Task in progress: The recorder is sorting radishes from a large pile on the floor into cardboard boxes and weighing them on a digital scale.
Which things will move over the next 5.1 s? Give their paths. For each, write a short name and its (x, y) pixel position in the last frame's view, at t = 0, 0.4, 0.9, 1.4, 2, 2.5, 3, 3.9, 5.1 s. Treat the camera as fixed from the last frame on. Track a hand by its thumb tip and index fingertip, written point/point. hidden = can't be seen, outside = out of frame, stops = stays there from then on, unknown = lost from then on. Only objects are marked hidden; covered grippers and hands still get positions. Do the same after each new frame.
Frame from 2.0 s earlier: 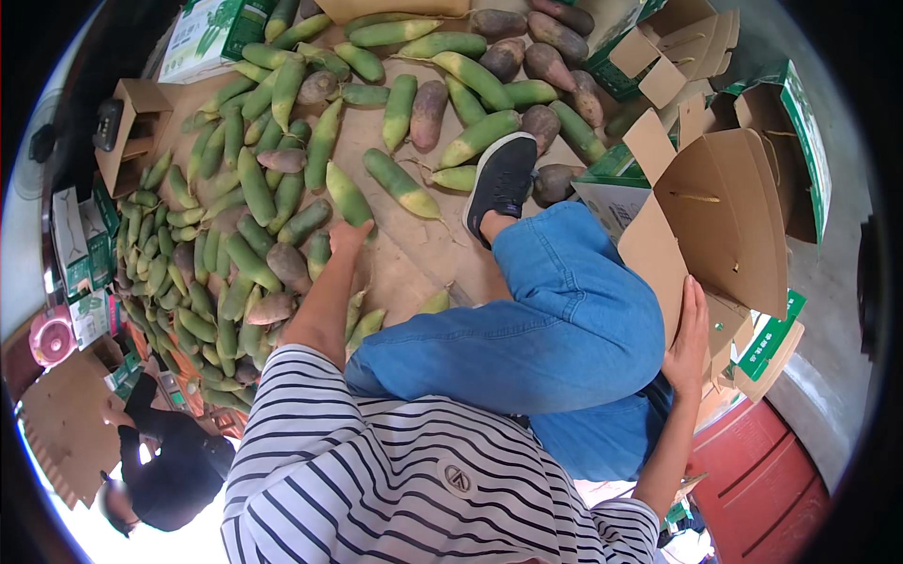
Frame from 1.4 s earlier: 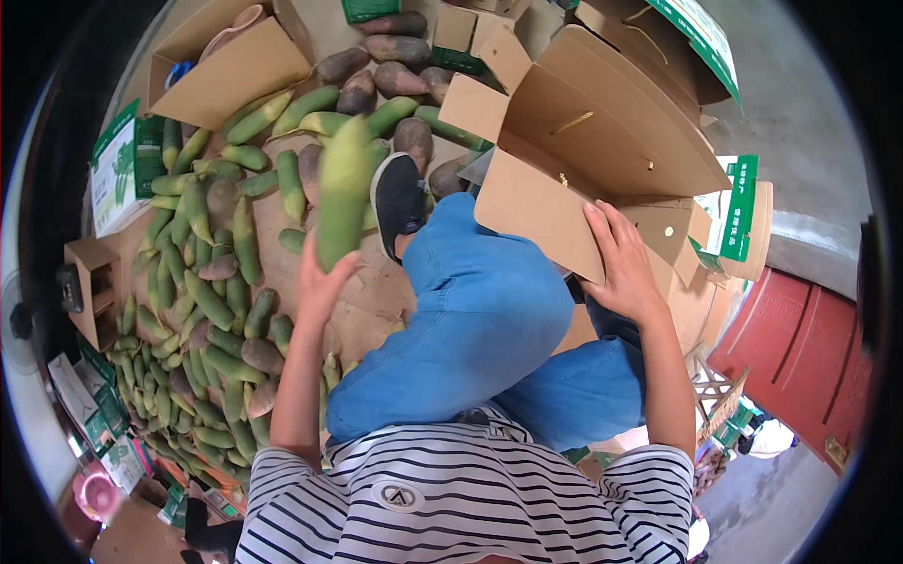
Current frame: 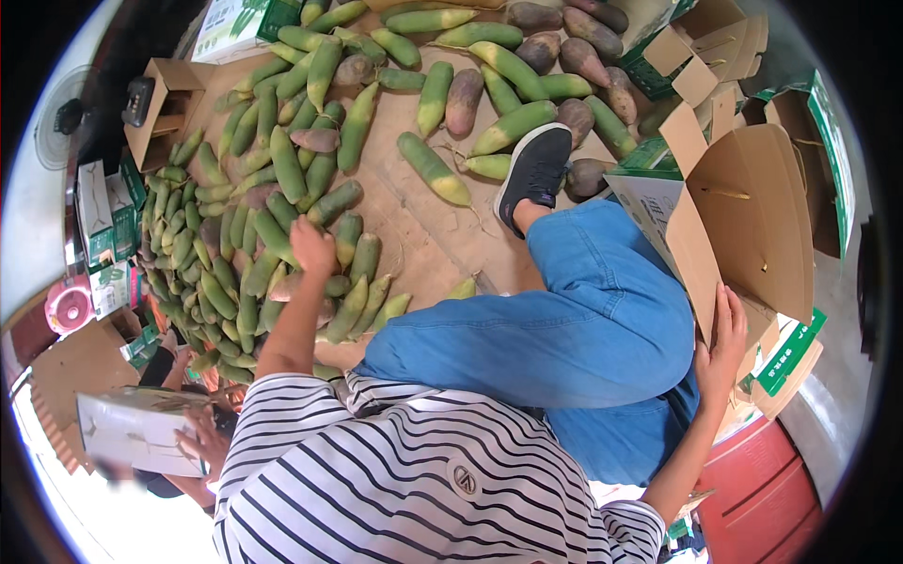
purple radish: hidden (329, 248) (332, 233) (726, 186) (697, 205) stops
purple radish: (286, 288) hidden hidden hidden hidden (286, 285) (296, 279) (734, 255) hidden
left hand: (327, 235)/(308, 218) (331, 240)/(302, 225) (340, 247)/(319, 215) (687, 222)/(677, 106) (463, 190)/(466, 162) (313, 294)/(305, 271) (304, 295)/(308, 269) (684, 238)/(709, 196) (366, 290)/(357, 275)
right hand: (709, 336)/(724, 283) (712, 333)/(727, 278) (689, 324)/(714, 276) (690, 321)/(714, 274) (689, 323)/(716, 274) (689, 323)/(721, 271) (689, 323)/(722, 271) (679, 323)/(716, 274) (695, 320)/(729, 266)

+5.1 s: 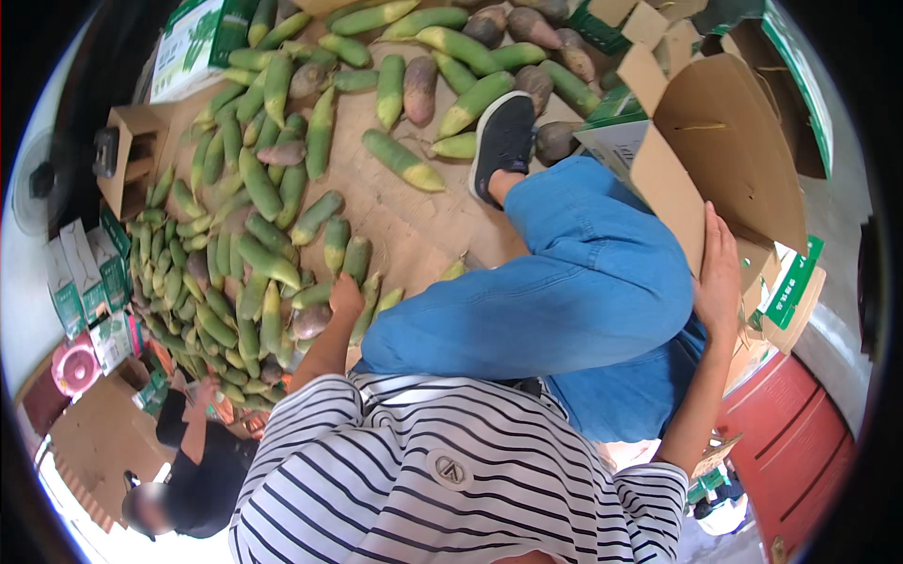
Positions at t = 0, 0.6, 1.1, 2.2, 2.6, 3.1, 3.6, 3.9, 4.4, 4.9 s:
green radish: hidden (339, 306) (379, 230) hidden hidden (685, 175) (685, 175) (685, 175) (685, 175) hidden
green radish: (357, 259) (357, 259) (357, 259) (357, 259) (354, 259) (361, 262) (612, 67) (764, 187) hidden hidden
left hand: (361, 293)/(349, 280) (350, 306)/(340, 300) (392, 249)/(379, 227) (348, 265)/(335, 257) (367, 258)/(361, 236) (375, 272)/(370, 250) (545, 90)/(489, 10) (740, 162)/(742, 102) (411, 219)/(405, 198) (334, 265)/(315, 253)
right hand: (691, 266)/(716, 206) (676, 268)/(707, 211) (674, 266)/(706, 210) (686, 261)/(715, 205) (690, 266)/(718, 205) (685, 267)/(715, 208) (674, 267)/(709, 206) (670, 265)/(709, 207) (674, 264)/(708, 205) (692, 262)/(717, 204)

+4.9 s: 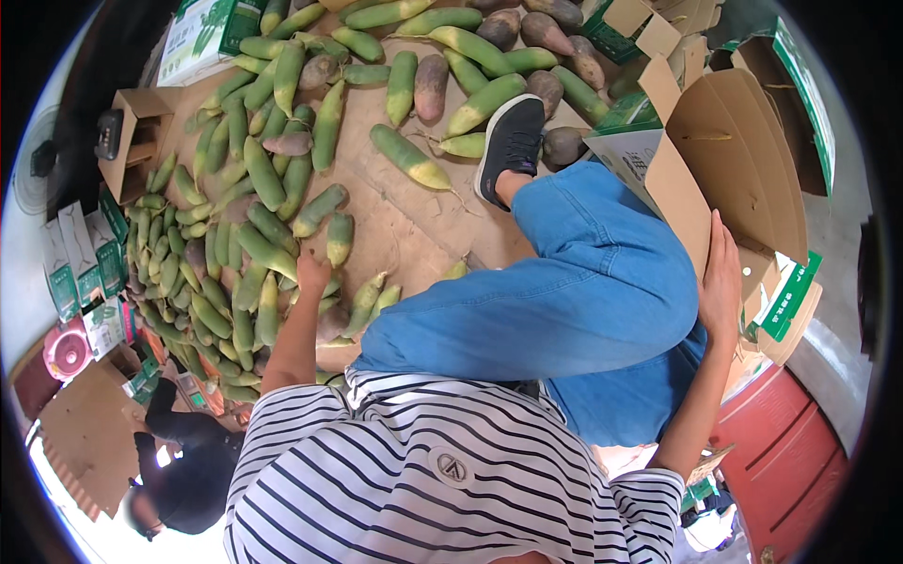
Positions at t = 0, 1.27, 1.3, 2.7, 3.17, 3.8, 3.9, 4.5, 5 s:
short green radish: (339, 238) (766, 157) (771, 173) (736, 212) stops
long green radish: (364, 303) hidden hidden (381, 243) (628, 4) (698, 168) stops
left hand: (330, 260)/(311, 247) (756, 196)/(742, 127) (741, 189)/(726, 125) (365, 235)/(360, 225) (565, 3)/outside (579, 132)/(585, 113) (474, 162)/(478, 146) (325, 285)/(319, 277) (337, 294)/(339, 275)
right hand: (693, 267)/(719, 210) (671, 269)/(709, 211) (672, 269)/(709, 211) (673, 257)/(712, 209) (669, 258)/(706, 205) (668, 260)/(709, 208) (671, 261)/(710, 208) (688, 264)/(717, 207) (692, 260)/(720, 207)

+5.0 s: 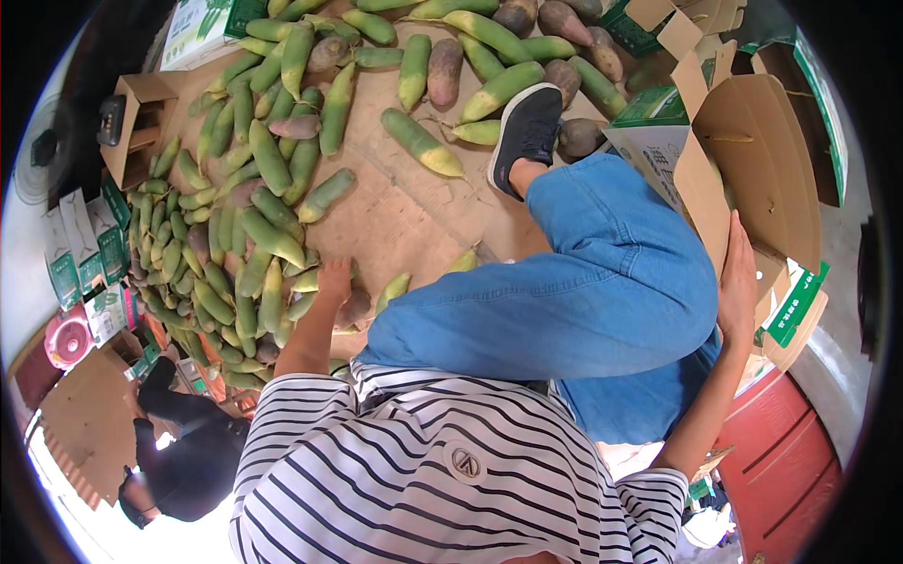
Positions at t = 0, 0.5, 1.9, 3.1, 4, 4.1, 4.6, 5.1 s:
green and white radish carton: (705, 176) (705, 176) (720, 176) (716, 189) (719, 185) stops
left hand: (345, 280)/(348, 261) (357, 275)/(357, 269) (483, 209)/(482, 185) (628, 291)/(643, 192) (629, 287)/(649, 196) (629, 288)/(648, 197) (635, 296)/(649, 200) (643, 300)/(649, 196)
right hand: (708, 263)/(739, 212) (705, 259)/(741, 214) (712, 264)/(738, 224) (766, 227)/(779, 210) (747, 192)/(780, 184) (747, 186)/(799, 178) (750, 186)/(789, 176) (716, 185)/(741, 167)

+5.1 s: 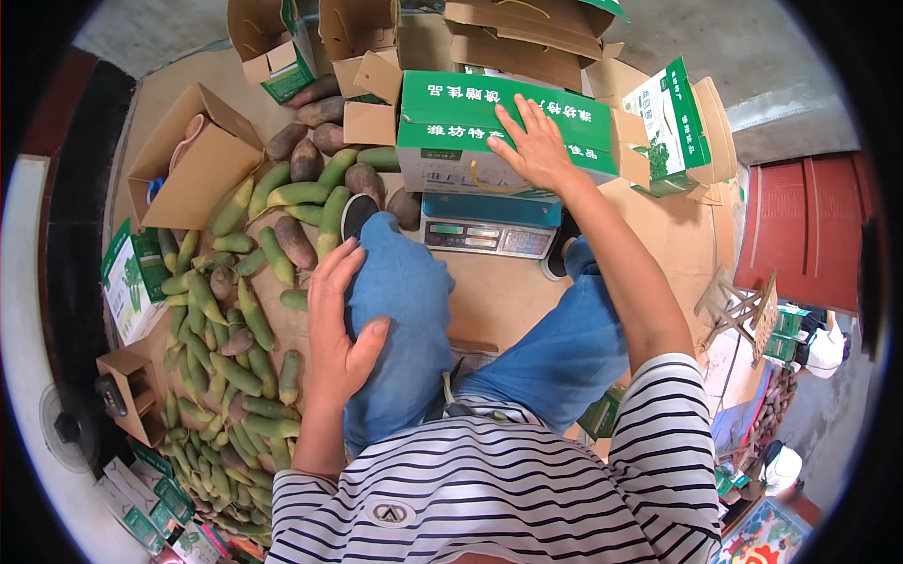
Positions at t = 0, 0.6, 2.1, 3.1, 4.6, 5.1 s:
green and white radish carton: (501, 135) (505, 136) (511, 151) (587, 178) (521, 125) (541, 135)
green and white radish carton: (600, 417) (600, 417) (600, 417) (622, 431) (711, 433) (711, 433)
left hand: (386, 316)/(356, 252) (388, 311)/(359, 251) (343, 324)/(292, 266) (514, 195)/(515, 143) (503, 158)/(499, 152) (534, 188)/(540, 184)
right hand: (490, 144)/(500, 105) (513, 130)/(524, 92) (581, 170)/(584, 139) (645, 471)/(635, 474) (559, 63)/(566, 30) (603, 116)/(610, 117)

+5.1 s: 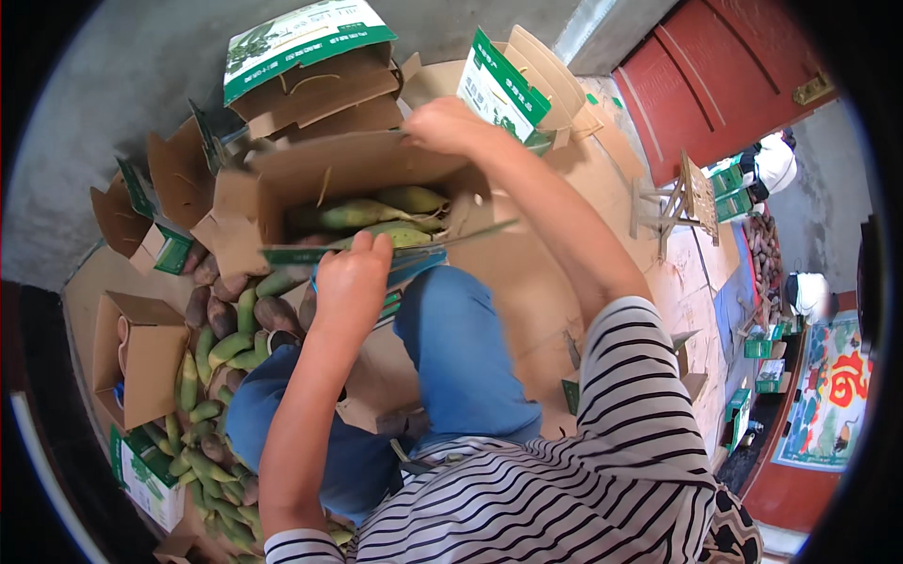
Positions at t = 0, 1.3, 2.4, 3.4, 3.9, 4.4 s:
green and white radish carton: (364, 204) (591, 334) stops
green and white radish carton: (512, 93) (512, 93) (488, 125) (510, 186) (327, 265) (331, 251)
left hand: (374, 263)/(374, 258) (451, 309)/(450, 286) (493, 313)/(487, 288) (494, 314)/(491, 283) (445, 314)/(443, 282) (339, 388)/(310, 346)
right hand: (411, 147)/(420, 141) (599, 196)/(600, 193) (555, 127)/(569, 126) (604, 157)/(609, 152) (499, 142)/(487, 136) (385, 142)/(380, 140)

